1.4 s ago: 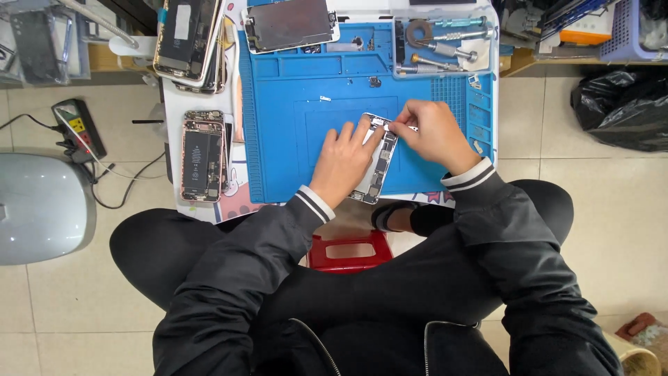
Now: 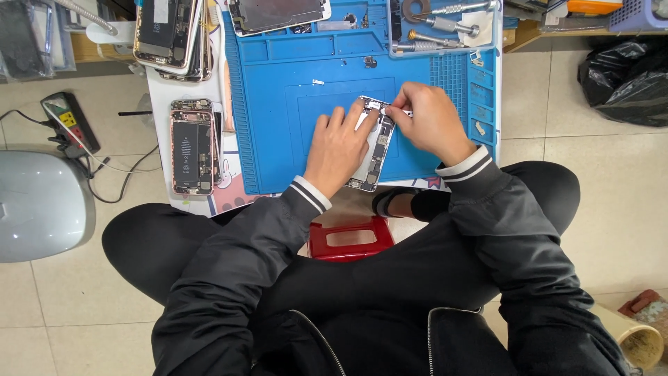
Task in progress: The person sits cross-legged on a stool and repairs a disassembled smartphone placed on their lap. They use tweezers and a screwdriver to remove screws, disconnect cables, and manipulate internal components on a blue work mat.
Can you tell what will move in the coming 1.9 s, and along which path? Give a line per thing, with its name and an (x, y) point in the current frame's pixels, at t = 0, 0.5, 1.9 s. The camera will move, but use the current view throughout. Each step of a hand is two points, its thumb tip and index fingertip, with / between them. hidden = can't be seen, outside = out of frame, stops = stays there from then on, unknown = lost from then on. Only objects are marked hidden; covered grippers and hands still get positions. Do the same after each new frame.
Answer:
small metal screwdriver: (403, 112) (407, 112) (417, 91)
right hand: (393, 111)/(397, 111) (393, 107)/(397, 109) (406, 92)/(409, 82)

